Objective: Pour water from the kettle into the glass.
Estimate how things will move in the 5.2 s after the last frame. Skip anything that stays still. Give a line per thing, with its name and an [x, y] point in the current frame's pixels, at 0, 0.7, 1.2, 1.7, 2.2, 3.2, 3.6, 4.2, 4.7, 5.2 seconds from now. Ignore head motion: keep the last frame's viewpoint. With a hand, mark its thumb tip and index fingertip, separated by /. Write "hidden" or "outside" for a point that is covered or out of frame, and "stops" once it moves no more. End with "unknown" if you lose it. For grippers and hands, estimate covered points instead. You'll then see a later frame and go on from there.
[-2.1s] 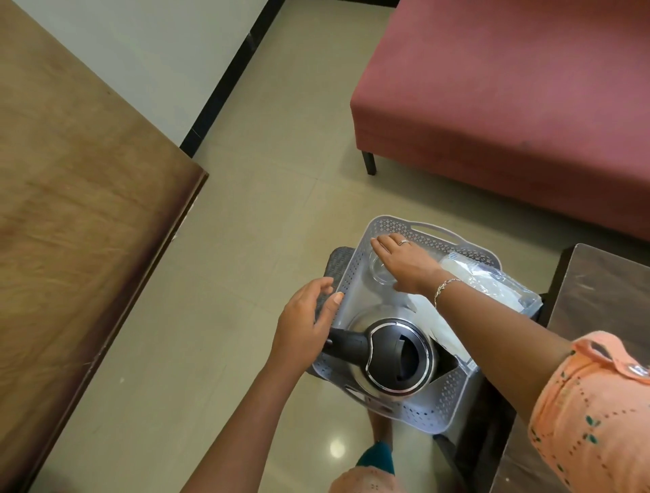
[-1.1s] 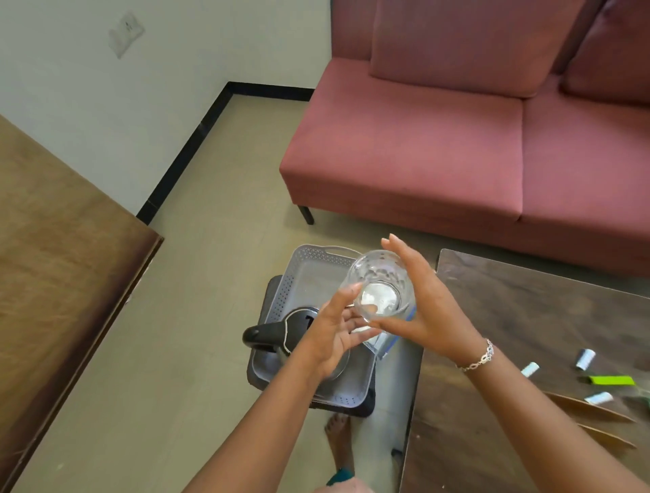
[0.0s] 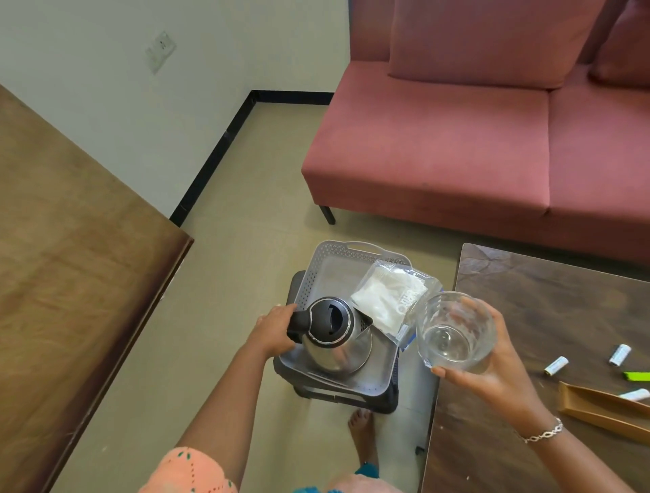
clear drinking glass: [454, 332] [467, 353] [543, 396] [607, 441] outside outside outside outside outside outside
steel kettle with black handle: [334, 334] [347, 338] [379, 341] [464, 393] [579, 431] outside outside outside outside outside
left hand: [291, 343]/[296, 306] [308, 349]/[310, 336] [331, 353]/[337, 336] [433, 376]/[444, 349] [593, 379]/[605, 370] outside outside outside outside outside
right hand: [432, 378]/[452, 301] [445, 398]/[471, 321] [516, 445]/[542, 353] [576, 492]/[615, 397] outside outside outside outside outside outside

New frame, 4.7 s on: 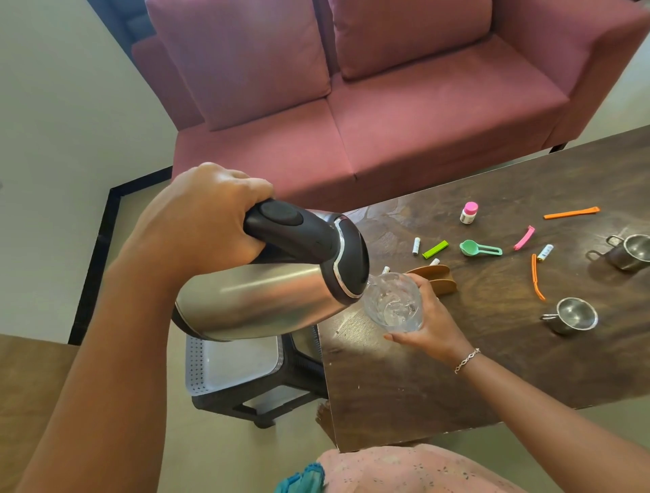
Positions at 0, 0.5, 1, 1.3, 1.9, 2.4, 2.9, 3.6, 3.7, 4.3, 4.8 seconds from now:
steel kettle with black handle: [276, 280] [273, 279] [274, 279] [273, 279] [266, 273] [261, 271] [255, 266] [246, 262] [245, 262] stops
left hand: [244, 229]/[243, 228] [239, 228]/[236, 227] [242, 226]/[237, 225] [240, 227]/[234, 225] [233, 214]/[226, 215] [227, 214]/[221, 208] [224, 202]/[217, 200] [223, 199]/[210, 199] [232, 201]/[221, 203] [231, 209]/[224, 202] [234, 209]/[225, 207]

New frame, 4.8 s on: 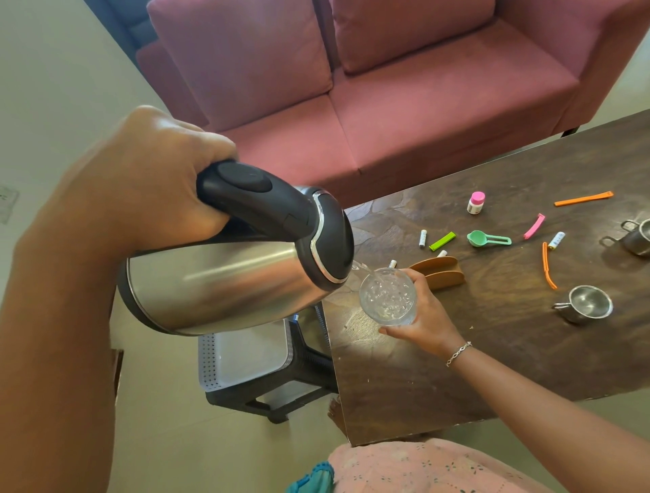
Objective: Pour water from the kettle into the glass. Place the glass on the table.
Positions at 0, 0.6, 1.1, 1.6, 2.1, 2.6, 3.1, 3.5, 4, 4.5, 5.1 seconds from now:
clear drinking glass: [388, 298] [387, 297] [385, 298] [379, 285] [353, 278] [278, 280] [231, 280] [218, 274] [206, 273] [209, 272] [236, 267]
steel kettle with black handle: [241, 261] [236, 259] [231, 258] [248, 272] [243, 292] [214, 310] [229, 324] [241, 335] [238, 345] [232, 340] [226, 341]
left hand: [229, 205]/[221, 204] [221, 208]/[218, 187] [218, 208]/[211, 186] [196, 215]/[197, 210] [179, 260]/[181, 252] [141, 320]/[130, 302] [177, 330]/[172, 320] [191, 342]/[187, 330] [195, 363]/[183, 358] [190, 338]/[174, 328] [233, 261]/[261, 266]
right hand: [377, 332]/[395, 272] [376, 331]/[392, 272] [375, 333]/[390, 272] [369, 319]/[385, 259] [347, 315]/[362, 253] [279, 319]/[292, 256] [236, 309]/[252, 256] [218, 301]/[243, 255] [205, 297]/[234, 254] [209, 298]/[236, 253] [241, 304]/[254, 243]

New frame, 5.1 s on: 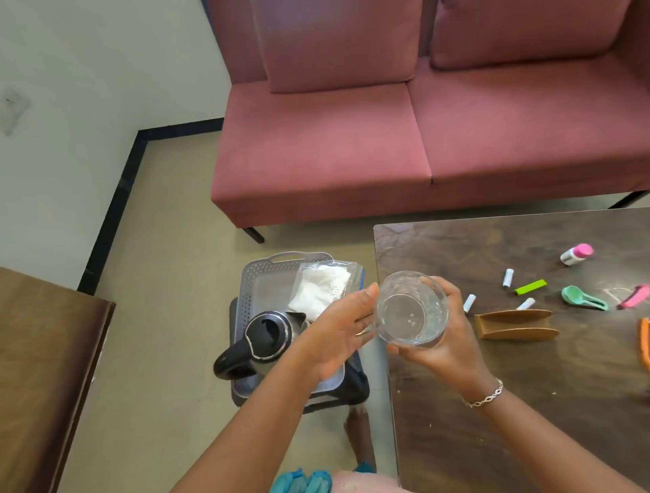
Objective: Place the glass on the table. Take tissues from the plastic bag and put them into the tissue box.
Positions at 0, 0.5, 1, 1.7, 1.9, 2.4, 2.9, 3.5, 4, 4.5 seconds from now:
clear drinking glass: [410, 310] [500, 332] [588, 349] [627, 338] [616, 329] [601, 330] [592, 327] [599, 328] stops
left hand: [379, 289]/[388, 293] [519, 332]/[506, 329] [620, 347]/[580, 341] outside/[597, 301] [635, 362]/[585, 305] [621, 357]/[576, 304] [601, 356]/[562, 309] [540, 354]/[514, 307] [447, 344]/[403, 310] [371, 333]/[341, 302]
right hand: [386, 349]/[417, 274] [529, 380]/[541, 294] [622, 384]/[613, 298] outside [644, 350]/[642, 307] [623, 350]/[628, 308] [613, 345]/[618, 305] [568, 339]/[576, 297] [469, 346]/[470, 305] [371, 310]/[372, 297]

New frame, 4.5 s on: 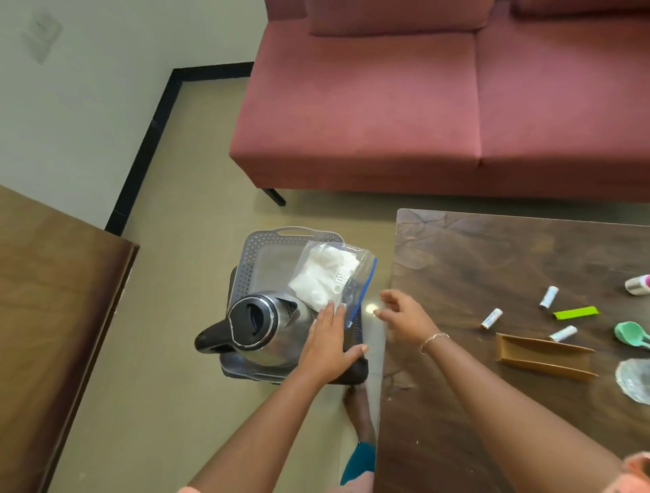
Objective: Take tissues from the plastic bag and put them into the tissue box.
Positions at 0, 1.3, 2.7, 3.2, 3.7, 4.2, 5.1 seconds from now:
clear zip bag with blue seal: [331, 278] [367, 258] [555, 393] [570, 377] [582, 370] [614, 382] [621, 387]
left hand: [366, 340]/[340, 298] [356, 307]/[352, 277] outside outside outside outside outside
right hand: [373, 312]/[378, 295] [373, 262]/[376, 253] outside outside outside outside outside

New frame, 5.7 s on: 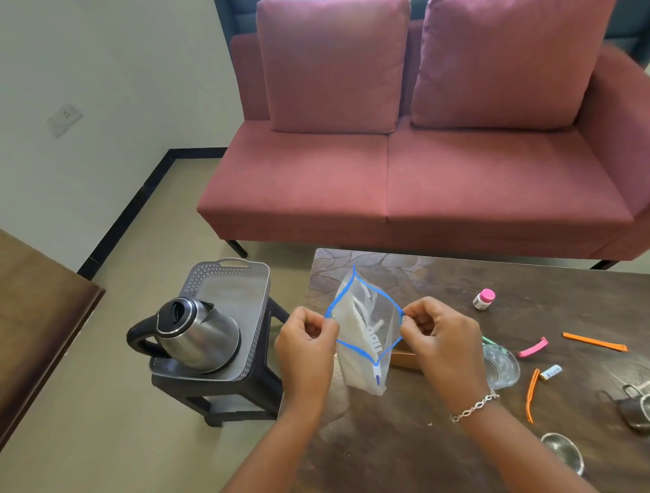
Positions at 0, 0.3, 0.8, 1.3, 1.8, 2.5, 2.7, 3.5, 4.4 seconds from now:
clear zip bag with blue seal: [364, 331] [359, 325] [367, 320] [385, 312] [386, 317] [383, 324] [385, 326] [386, 316] [372, 290]
white tissue: hidden hidden hidden hidden hidden hidden hidden [374, 313] [503, 270]
left hand: [328, 323]/[328, 331] [344, 314]/[340, 327] [389, 344]/[381, 351] [364, 307]/[341, 295] [326, 310]/[324, 286] [316, 315]/[319, 299] [316, 314]/[319, 299] [316, 301]/[318, 288] [313, 311]/[316, 294]
right hand: [406, 320]/[402, 323] [403, 324]/[399, 316] [395, 353]/[406, 354] [381, 324]/[394, 317] [404, 298]/[417, 270] [411, 298]/[417, 277] [417, 297]/[419, 273] [418, 305]/[423, 279] [525, 233]/[522, 231]

